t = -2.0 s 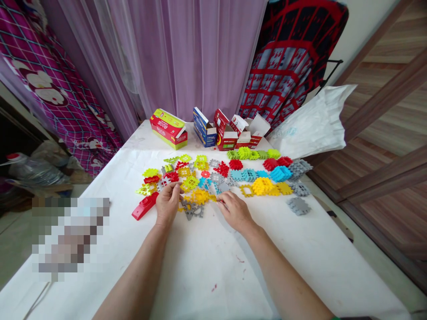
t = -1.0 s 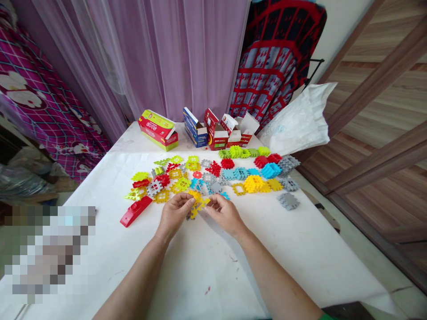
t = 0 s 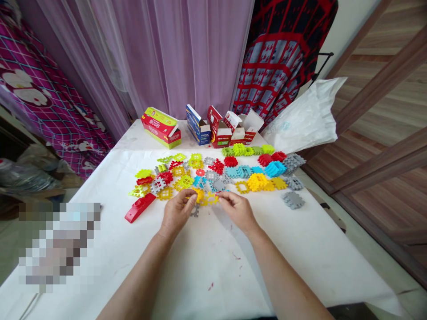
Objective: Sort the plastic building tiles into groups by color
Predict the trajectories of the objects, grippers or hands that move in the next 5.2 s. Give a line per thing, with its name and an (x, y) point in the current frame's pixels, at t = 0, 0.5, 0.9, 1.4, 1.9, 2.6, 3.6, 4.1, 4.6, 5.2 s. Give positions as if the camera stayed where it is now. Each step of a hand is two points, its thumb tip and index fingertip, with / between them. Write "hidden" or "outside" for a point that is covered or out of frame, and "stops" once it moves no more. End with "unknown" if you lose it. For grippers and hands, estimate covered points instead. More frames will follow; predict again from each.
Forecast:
yellow triangular tile: (209, 199) (229, 186) stops
yellow square window tile: (198, 194) (198, 194) (194, 194) (199, 200) (198, 197) (203, 199) (259, 180) stops
left hand: (194, 195)/(194, 194) (175, 191)/(178, 188) (181, 194)/(184, 191) (195, 202)/(198, 199) (197, 195)/(190, 197) (202, 201)/(198, 203) (190, 191)/(188, 195) (168, 182)/(170, 186) (169, 184)/(171, 187) (200, 202)/(198, 201)
right hand: (222, 197)/(218, 196) (233, 191)/(231, 186) (197, 207)/(194, 201) (204, 198)/(200, 196) (204, 201)/(205, 186) (205, 207)/(203, 189) (265, 186)/(256, 171) (236, 191)/(229, 186) (201, 208)/(196, 201) (212, 191)/(208, 198)

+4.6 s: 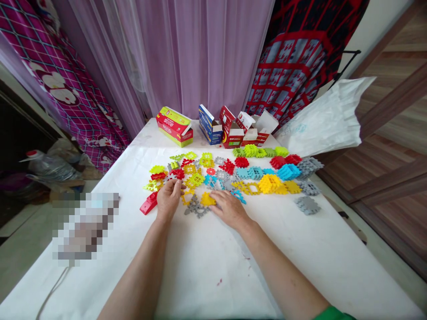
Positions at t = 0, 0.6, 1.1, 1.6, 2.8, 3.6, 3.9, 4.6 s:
solid yellow square tile: (208, 199) (216, 200) (229, 208) (296, 187) stops
left hand: (182, 180)/(183, 183) (210, 200)/(209, 199) (230, 213)/(223, 212) (223, 211)/(222, 212) (218, 208)/(218, 209) (174, 188)/(175, 185) (188, 202)/(188, 194) (188, 201)/(189, 202)
right hand: (210, 206)/(206, 198) (223, 190)/(218, 197) (233, 217)/(229, 202) (303, 196)/(299, 183) (264, 197)/(258, 192) (246, 200)/(241, 197) (240, 204)/(234, 203) (240, 203)/(234, 202)

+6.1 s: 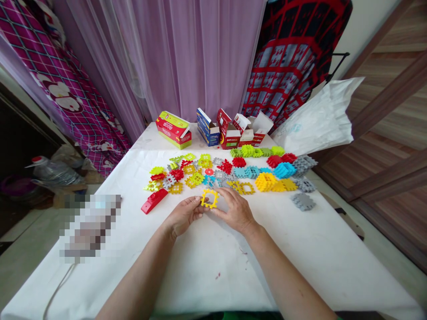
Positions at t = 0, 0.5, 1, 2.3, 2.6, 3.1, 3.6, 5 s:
yellow square frame tile: (209, 199) (233, 187) (268, 180) stops
left hand: (203, 197)/(206, 200) (201, 196)/(201, 198) (201, 195)/(200, 198) (197, 211)/(200, 199) (199, 208)/(202, 197) (209, 207)/(204, 190) (153, 177)/(150, 171) (194, 157)/(191, 151)
right hand: (214, 205)/(214, 189) (238, 193)/(240, 180) (277, 184)/(270, 172) (242, 204)/(239, 199) (237, 206)/(230, 195) (235, 200)/(236, 190) (229, 189)/(229, 181) (194, 147)/(195, 144)

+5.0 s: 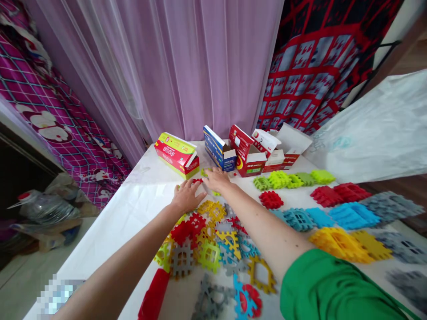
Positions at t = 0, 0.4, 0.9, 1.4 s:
pile of mixed-color tiles: (204, 222) (203, 224) (203, 225) (206, 231)
left hand: (205, 193)/(200, 182) (202, 196)/(201, 197) (202, 204)/(202, 192) (191, 226)/(190, 208)
right hand: (203, 178)/(204, 172) (210, 179)/(210, 180) (211, 191)/(210, 185) (241, 198)/(235, 191)

